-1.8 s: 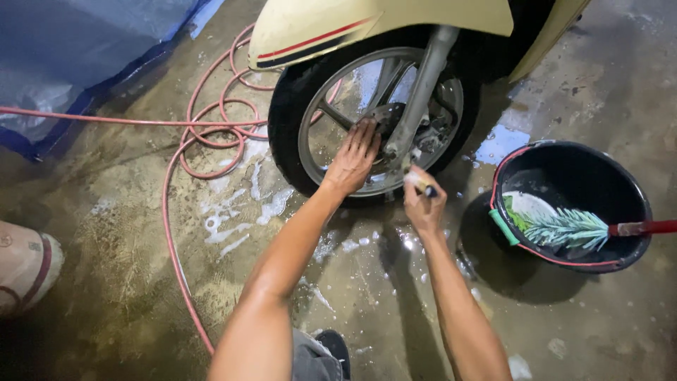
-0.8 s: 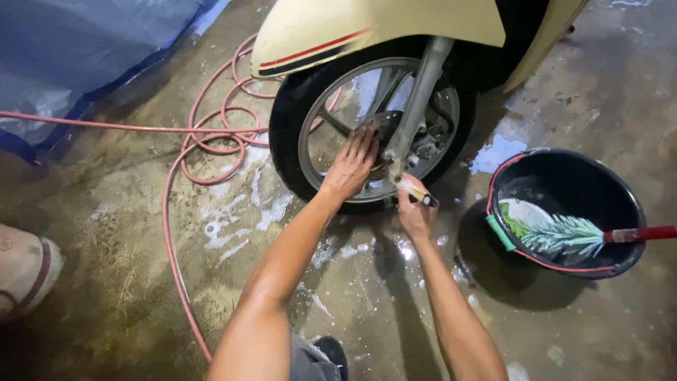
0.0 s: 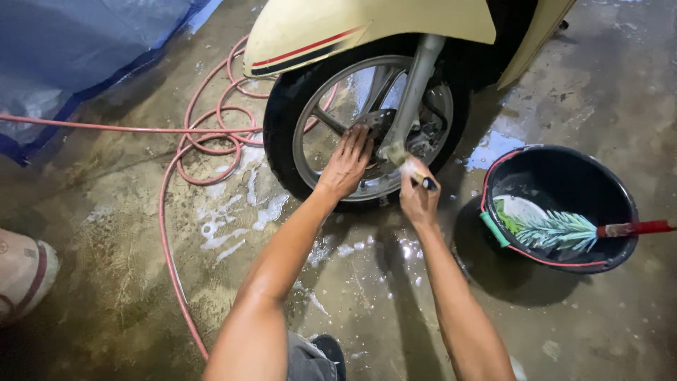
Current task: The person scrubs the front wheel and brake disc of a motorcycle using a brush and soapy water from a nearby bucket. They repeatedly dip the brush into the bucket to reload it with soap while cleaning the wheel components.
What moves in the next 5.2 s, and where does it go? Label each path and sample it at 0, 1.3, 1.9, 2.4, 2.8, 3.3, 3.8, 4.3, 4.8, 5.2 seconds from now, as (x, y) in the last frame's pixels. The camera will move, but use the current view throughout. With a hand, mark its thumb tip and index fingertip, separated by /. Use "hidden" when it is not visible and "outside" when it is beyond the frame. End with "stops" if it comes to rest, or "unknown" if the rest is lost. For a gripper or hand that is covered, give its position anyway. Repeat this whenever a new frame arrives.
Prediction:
small wooden-handled paintbrush with black tip: (414, 171) (439, 144) (427, 146) (435, 150) (412, 157) (390, 154) (397, 160) (387, 155) (404, 150) (391, 156)
left hand: (361, 160)/(372, 137) (363, 160)/(374, 136) (376, 157)/(385, 133) (355, 154)/(364, 121) (362, 75)/(346, 18) (362, 80)/(349, 12) (339, 89)/(340, 19) (319, 91)/(318, 24) (322, 89)/(322, 22) (326, 85)/(330, 20)
right hand: (402, 169)/(404, 161) (433, 144)/(435, 137) (414, 148)/(413, 145) (422, 145)/(427, 136) (403, 162)/(403, 146) (385, 161)/(381, 155) (389, 159)/(385, 154) (379, 151)/(382, 135) (394, 147)/(395, 139) (382, 152)/(376, 150)

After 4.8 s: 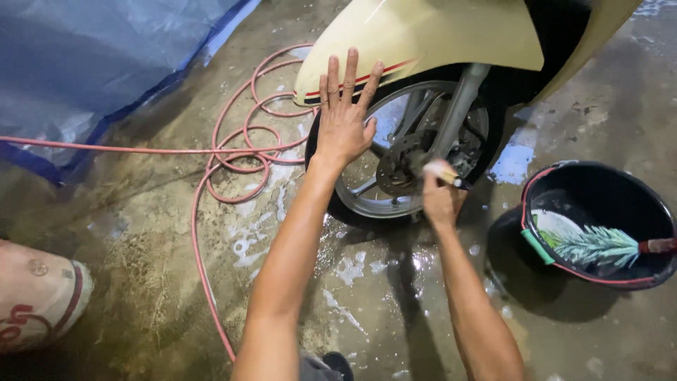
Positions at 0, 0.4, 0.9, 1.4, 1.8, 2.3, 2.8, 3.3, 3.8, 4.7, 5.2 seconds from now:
small wooden-handled paintbrush with black tip: (442, 174) (432, 180) (428, 184) (428, 191) (421, 200) (433, 177) (440, 167) (425, 176) (408, 186) (415, 192) (420, 189)
right hand: (433, 171)/(434, 163) (423, 176)/(418, 174) (418, 185)/(420, 174) (418, 191)/(419, 185) (412, 195)/(414, 181) (422, 180)/(422, 164) (430, 168)/(428, 161) (411, 177)/(413, 163) (406, 189)/(401, 176) (408, 195)/(411, 179) (409, 188)/(411, 173)

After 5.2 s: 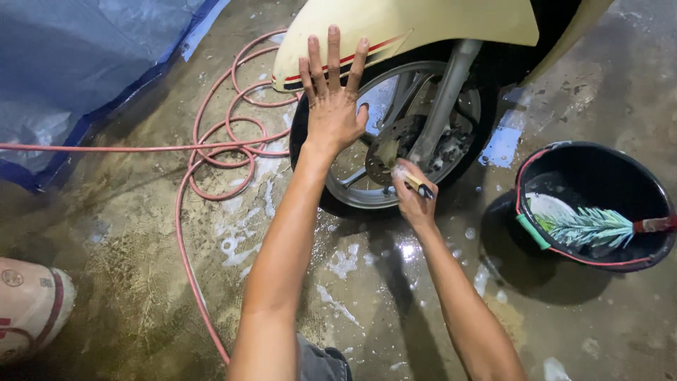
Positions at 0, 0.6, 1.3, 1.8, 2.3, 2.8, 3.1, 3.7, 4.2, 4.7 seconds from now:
small wooden-handled paintbrush with black tip: (407, 177) (391, 179) (397, 181) (435, 157) (411, 171) (396, 192) (420, 164) (403, 178) (482, 153) (548, 174)
left hand: (360, 105)/(363, 44) (360, 105)/(362, 44) (360, 105)/(363, 45) (364, 105)/(367, 46) (364, 107)/(366, 46) (363, 105)/(365, 45) (361, 105)/(366, 44) (361, 107)/(362, 48) (383, 112)/(398, 62) (480, 187)/(499, 146)
right hand: (396, 177)/(398, 161) (389, 185)/(382, 169) (397, 193)/(385, 166) (424, 156)/(428, 141) (399, 173)/(399, 158) (388, 193)/(388, 184) (406, 163)/(408, 149) (397, 182)/(393, 172) (466, 158)/(464, 148) (544, 182)/(549, 187)

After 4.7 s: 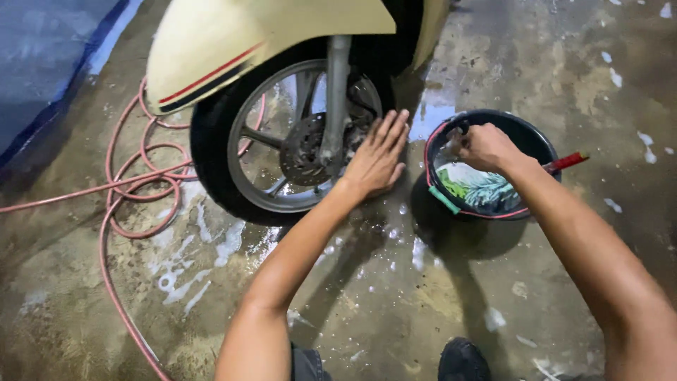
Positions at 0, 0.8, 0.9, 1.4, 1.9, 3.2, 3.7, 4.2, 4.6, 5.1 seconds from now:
small wooden-handled paintbrush with black tip: (460, 141) (454, 153) (450, 150) (437, 160) (435, 168) (373, 117) (378, 122) (371, 125) (371, 135) (361, 89)
left hand: (402, 165)/(407, 124) (417, 186)/(404, 157) (414, 189)/(403, 158) (419, 185)/(406, 157) (423, 187)/(407, 158) (326, 149)/(326, 121) (324, 141)/(329, 118) (319, 133)/(326, 113) (318, 132)/(324, 113) (323, 151)/(320, 111)
right hand: (458, 149)/(465, 152) (458, 156)/(455, 155) (453, 156)/(453, 153) (447, 163)/(446, 166) (444, 167)/(445, 169) (358, 122)/(357, 118) (367, 120)/(368, 126) (366, 124)/(368, 133) (361, 136)/(363, 138) (356, 97)/(350, 81)

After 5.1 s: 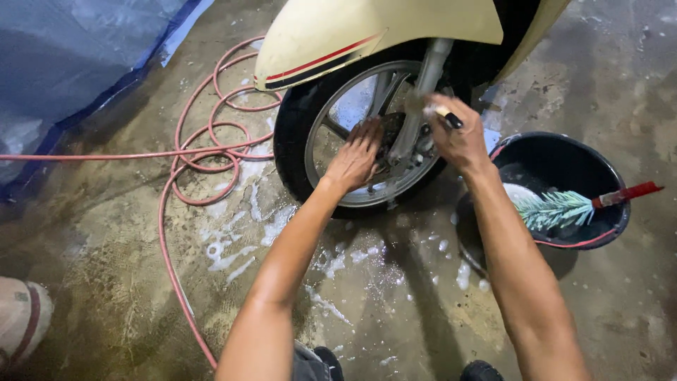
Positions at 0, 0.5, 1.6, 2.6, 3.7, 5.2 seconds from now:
small wooden-handled paintbrush with black tip: (437, 110) (403, 155) (418, 169) (411, 155) (408, 159) (387, 173)
left hand: (375, 165)/(382, 125) (369, 161)/(377, 124) (359, 161)/(371, 122) (361, 162)/(366, 119) (357, 154)/(354, 101) (335, 111)/(330, 62)
right hand: (430, 118)/(428, 100) (407, 163)/(404, 151) (409, 170)/(407, 158) (397, 151)/(399, 140) (389, 158)/(391, 152) (378, 172)/(377, 155)

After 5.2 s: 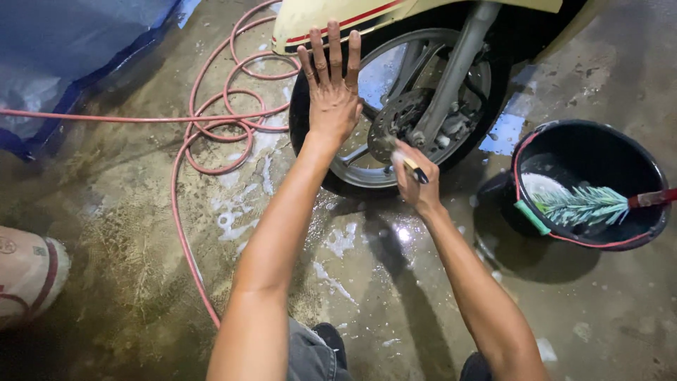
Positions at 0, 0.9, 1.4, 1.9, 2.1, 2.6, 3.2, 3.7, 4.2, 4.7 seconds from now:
small wooden-handled paintbrush with black tip: (406, 162) (406, 175) (437, 132) (434, 131) (398, 157) (433, 129) (412, 152) (393, 167) (406, 140) (407, 147)
right hand: (397, 160)/(398, 141) (399, 178)/(400, 161) (421, 130)/(423, 114) (424, 132)/(424, 115) (397, 162)/(389, 138) (424, 135)/(421, 120) (404, 154)/(398, 134) (394, 173)/(381, 156) (406, 137)/(396, 118) (405, 148)/(396, 135)

